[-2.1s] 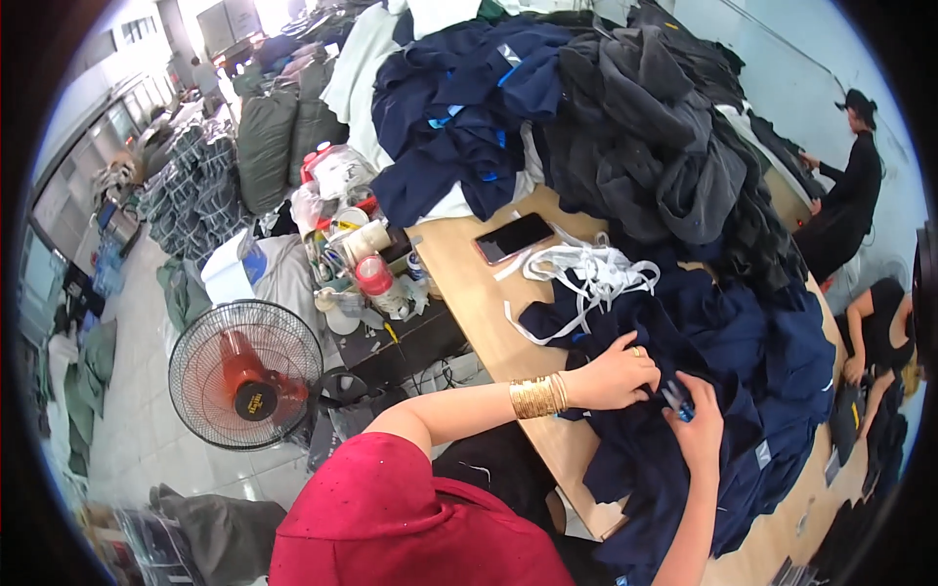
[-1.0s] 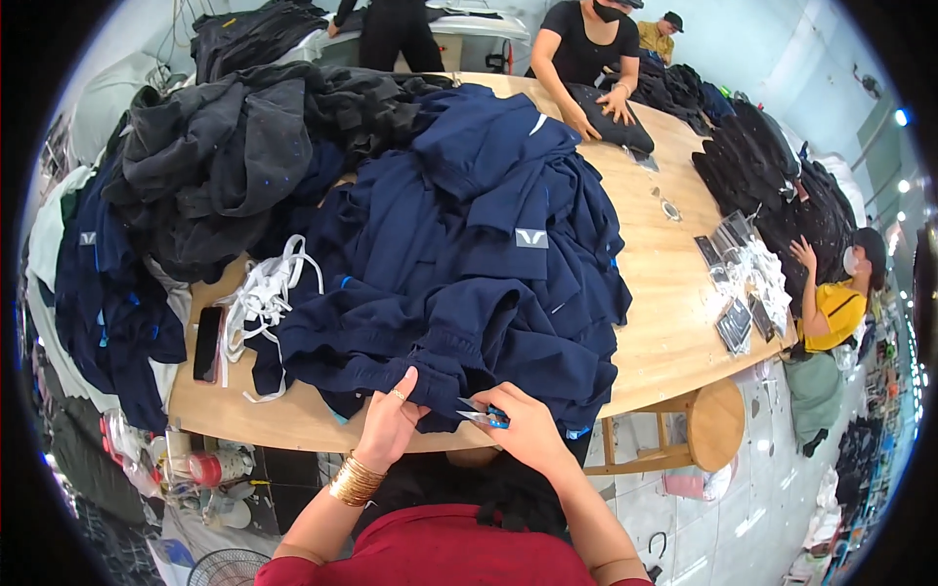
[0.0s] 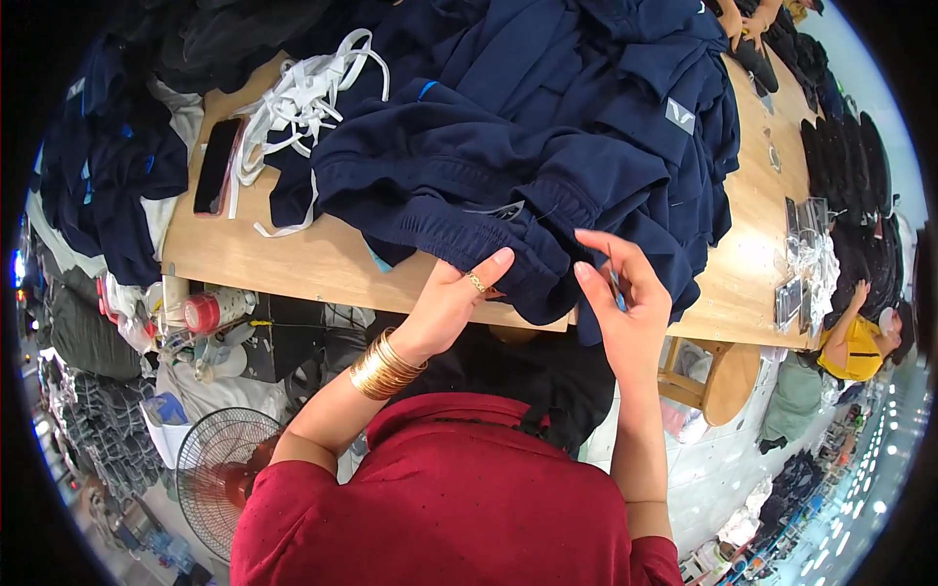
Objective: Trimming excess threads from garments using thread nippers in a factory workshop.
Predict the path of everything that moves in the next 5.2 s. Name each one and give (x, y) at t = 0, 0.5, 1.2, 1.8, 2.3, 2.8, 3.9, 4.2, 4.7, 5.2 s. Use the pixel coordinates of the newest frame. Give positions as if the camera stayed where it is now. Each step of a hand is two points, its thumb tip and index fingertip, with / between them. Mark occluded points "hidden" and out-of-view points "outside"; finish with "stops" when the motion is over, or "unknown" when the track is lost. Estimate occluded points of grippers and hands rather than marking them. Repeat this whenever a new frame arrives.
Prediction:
blue-handled thread nippers: (617, 290) (599, 263) (524, 336) (538, 280) (570, 252) (594, 279) (581, 297) (580, 298) (577, 295) (569, 296)
left hand: (500, 252)/(511, 234) (509, 266)/(508, 256) (492, 254)/(496, 253) (493, 262)/(483, 254) (493, 281)/(488, 266) (510, 281)/(502, 277) (517, 283)/(516, 271) stops
right hand: (579, 269)/(584, 240) (560, 259)/(565, 255) (517, 324)/(515, 315) (510, 274)/(520, 258) (527, 270)/(533, 270) (549, 282)/(560, 281) (572, 303)/(588, 289) (569, 305)/(585, 288) (567, 302)/(583, 282) (563, 300)/(580, 283)

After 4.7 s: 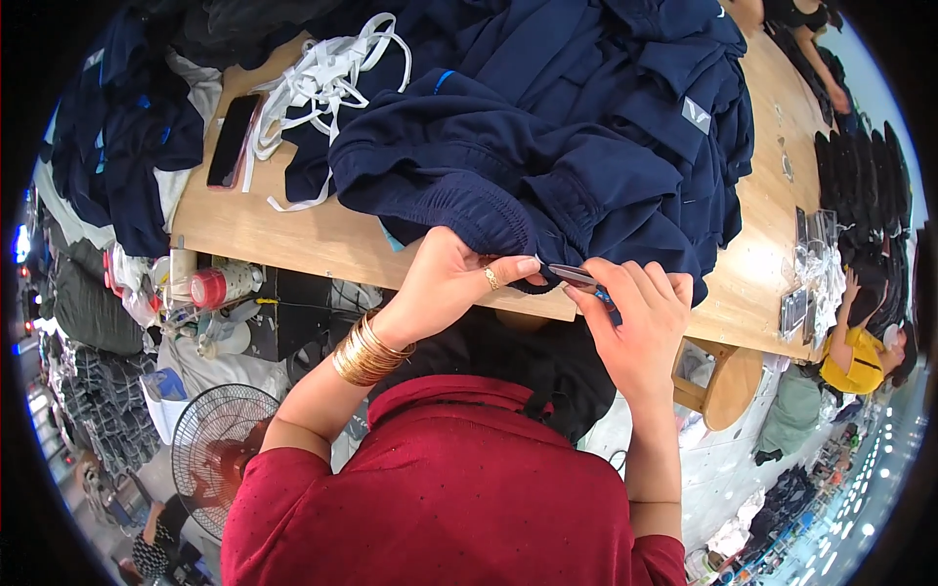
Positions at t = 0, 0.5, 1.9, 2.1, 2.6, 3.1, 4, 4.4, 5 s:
blue-handled thread nippers: (588, 283) (580, 283) (592, 194) (584, 191) (586, 192) (591, 206) (556, 155) (560, 168) (747, 155)
navy pants with elastic waistband: (501, 176) (499, 176) (472, 187) (470, 183) (467, 187) (482, 188) (479, 205) (484, 199) (555, 181)
left hand: (531, 265)/(526, 257) (530, 266)/(525, 258) (494, 222)/(511, 235) (511, 240)/(519, 254) (451, 209)/(468, 203) (407, 211)/(431, 206) (497, 252)/(492, 230) (500, 240)/(497, 238) (453, 240)/(446, 204)
right hand: (578, 289)/(595, 270) (573, 287)/(591, 271) (572, 195)/(581, 165) (564, 193)/(574, 162) (570, 191)/(580, 169) (580, 201)/(587, 188) (535, 155)/(542, 128) (549, 180)/(556, 158) (721, 131)/(722, 126)

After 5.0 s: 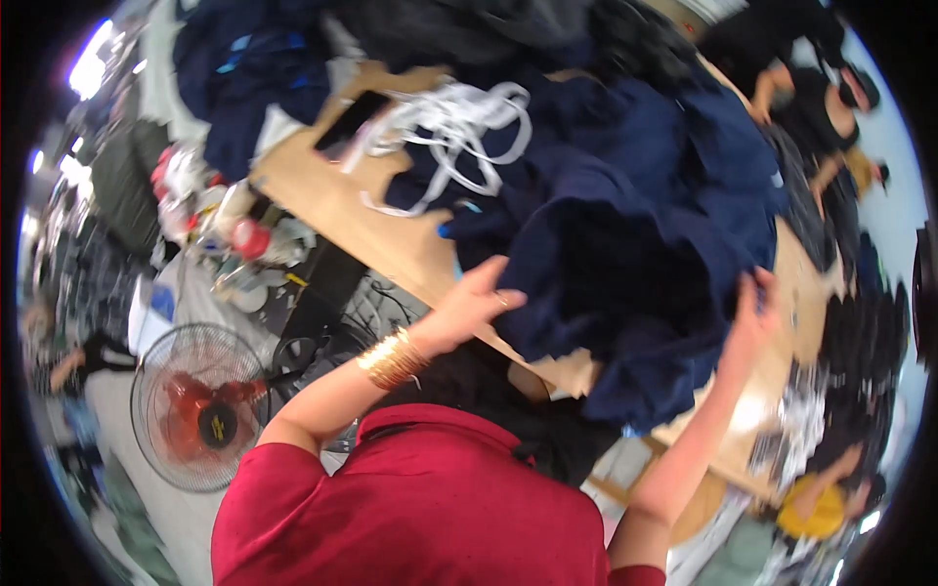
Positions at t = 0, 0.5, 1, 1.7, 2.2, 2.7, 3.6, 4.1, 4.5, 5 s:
blue-handled thread nippers: (761, 297) (664, 394) (656, 383) (610, 424) (653, 383) (645, 383) (637, 382) (625, 382) (623, 383) (621, 373)
navy pants with elastic waistband: (616, 278) (584, 296) (602, 291) (592, 290) (604, 292) (605, 297) (561, 298) (560, 297) (559, 299) (551, 290)
left hand: (524, 294)/(525, 266) (504, 274)/(500, 222) (540, 251)/(561, 241) (615, 319)/(621, 300) (619, 336)/(615, 327) (620, 343)/(613, 342) (624, 326)/(599, 335) (619, 313)/(593, 335) (617, 311)/(592, 335) (610, 301)/(596, 324)
right hand: (746, 275)/(748, 272) (656, 372)/(663, 367) (658, 372)/(666, 356) (605, 398)/(619, 383) (629, 379)/(655, 369) (628, 380)/(652, 371) (616, 366)/(649, 340) (596, 364)/(631, 338) (594, 367)/(629, 340) (599, 360)/(625, 334)

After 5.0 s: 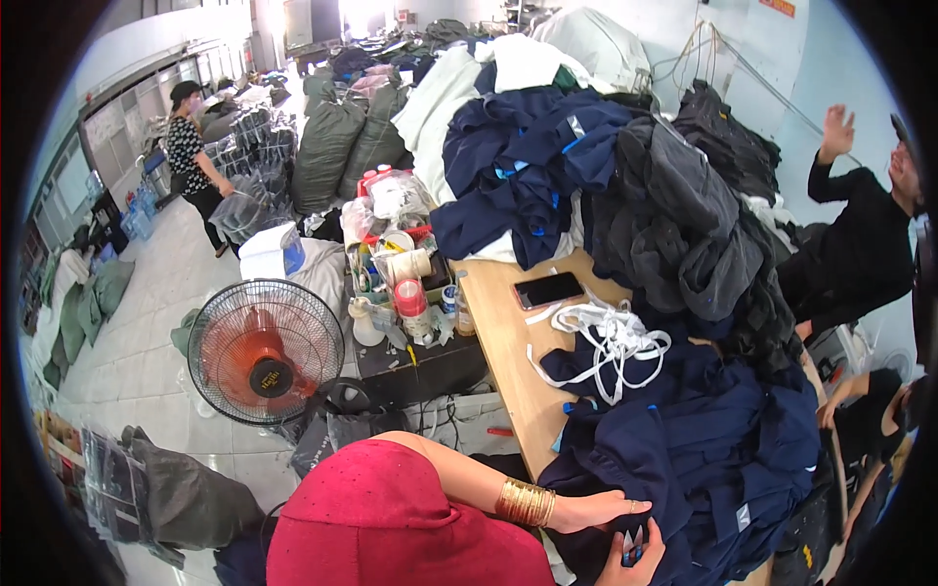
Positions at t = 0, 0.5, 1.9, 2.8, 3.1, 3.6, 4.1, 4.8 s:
blue-handled thread nippers: (632, 548) (637, 558) (608, 559) (604, 558) (595, 555) (605, 563) (648, 566) outside
navy pants with elastic waistband: (616, 476) (618, 479) (620, 480) (619, 483) (619, 481) (615, 479) (625, 488) (676, 543)
left hand: (650, 500)/(626, 516) (626, 481)/(598, 482) (622, 476)/(609, 477) (621, 476)/(617, 471) (620, 477)/(621, 469) (634, 493)/(623, 509) (615, 539)/(629, 533) (686, 506)/(685, 503)
right hand: (622, 533)/(649, 523) (632, 545)/(644, 541) (601, 548)/(611, 546) (598, 547)/(608, 543) (590, 546)/(599, 542) (591, 544)/(623, 536) (646, 551)/(659, 543) (737, 573)/(727, 578)

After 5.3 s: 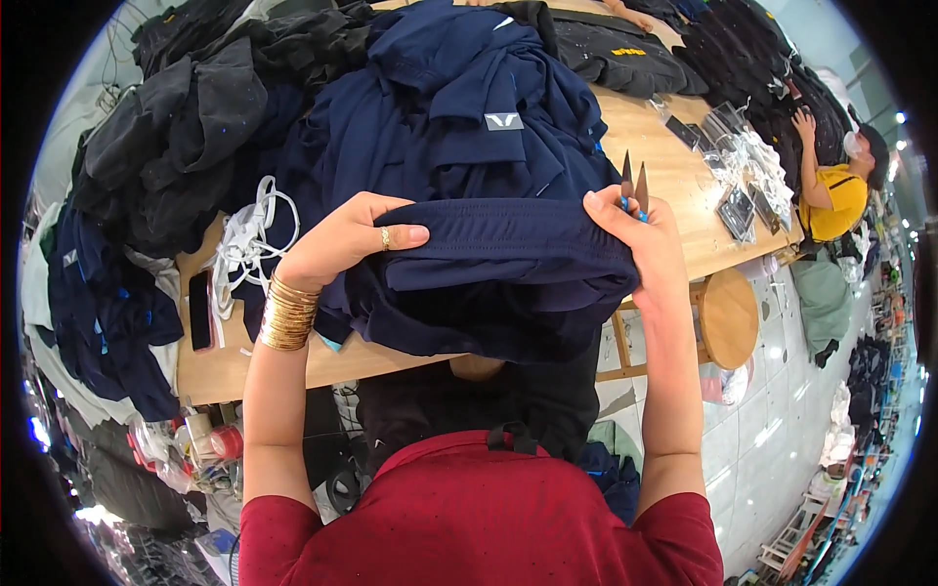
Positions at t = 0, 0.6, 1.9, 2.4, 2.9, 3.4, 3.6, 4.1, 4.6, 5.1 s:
blue-handled thread nippers: (633, 193) (570, 237) (525, 318) (520, 317) (528, 299) (699, 150) (707, 150) (698, 167) (453, 241) (495, 217)
navy pants with elastic waistband: (498, 271) (469, 300) (443, 300) (442, 300) (439, 300) (463, 273) (439, 255) (433, 253) (397, 298) (393, 285)
left hand: (428, 235)/(436, 228) (479, 278)/(504, 260) (470, 302)/(486, 303) (467, 305)/(484, 303) (465, 303)/(483, 301) (342, 292)/(360, 264) (266, 282)/(286, 259) (258, 278)/(281, 256) (344, 244)/(365, 214) (329, 244)/(355, 219)
right hand: (592, 197)/(589, 209) (522, 240)/(527, 264) (507, 329)/(530, 310) (504, 329)/(525, 312) (506, 317)/(523, 294) (662, 159)/(656, 147) (688, 154)/(676, 146) (696, 168)/(688, 168) (426, 278)/(415, 232) (449, 253)/(444, 228)

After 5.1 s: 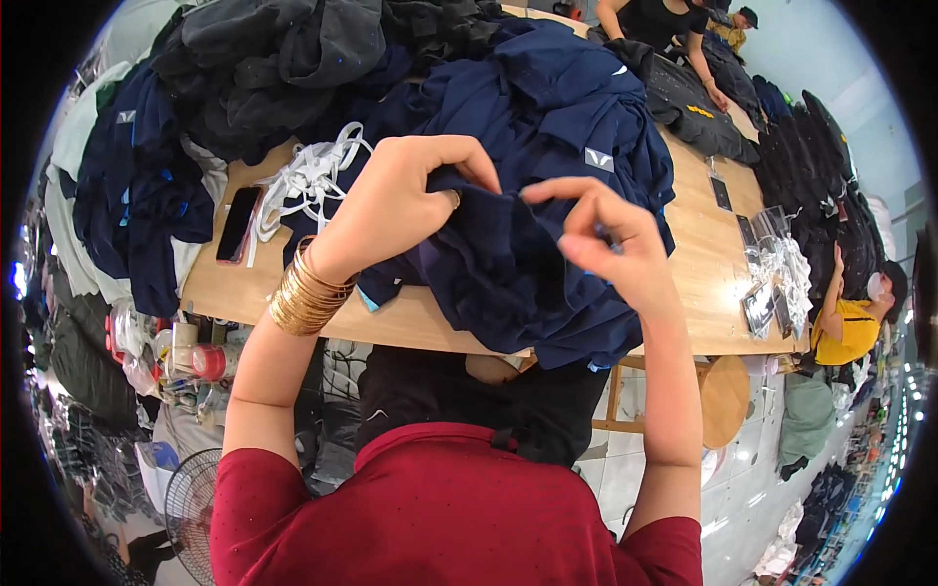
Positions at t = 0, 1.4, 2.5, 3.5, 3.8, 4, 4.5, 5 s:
blue-handled thread nippers: (608, 239) (811, 298) (525, 259) (540, 265) (549, 266) (556, 266) (565, 281) (561, 295)
navy pants with elastic waistband: (498, 264) (564, 256) (485, 284) (487, 303) (493, 304) (498, 303) (504, 301) (484, 290)
left hand: (450, 204)/(484, 192) (404, 179)/(433, 180) (477, 231)/(464, 198) (510, 254)/(501, 262) (514, 250)/(508, 264) (519, 253)/(511, 268) (525, 262)/(513, 273) (522, 279)/(515, 279)
right hand: (559, 254)/(561, 232) (788, 284)/(800, 282) (526, 255)/(525, 244) (522, 257)/(529, 248) (529, 253)/(541, 244) (536, 254)/(549, 246) (544, 265)/(556, 258) (546, 279)/(550, 279)

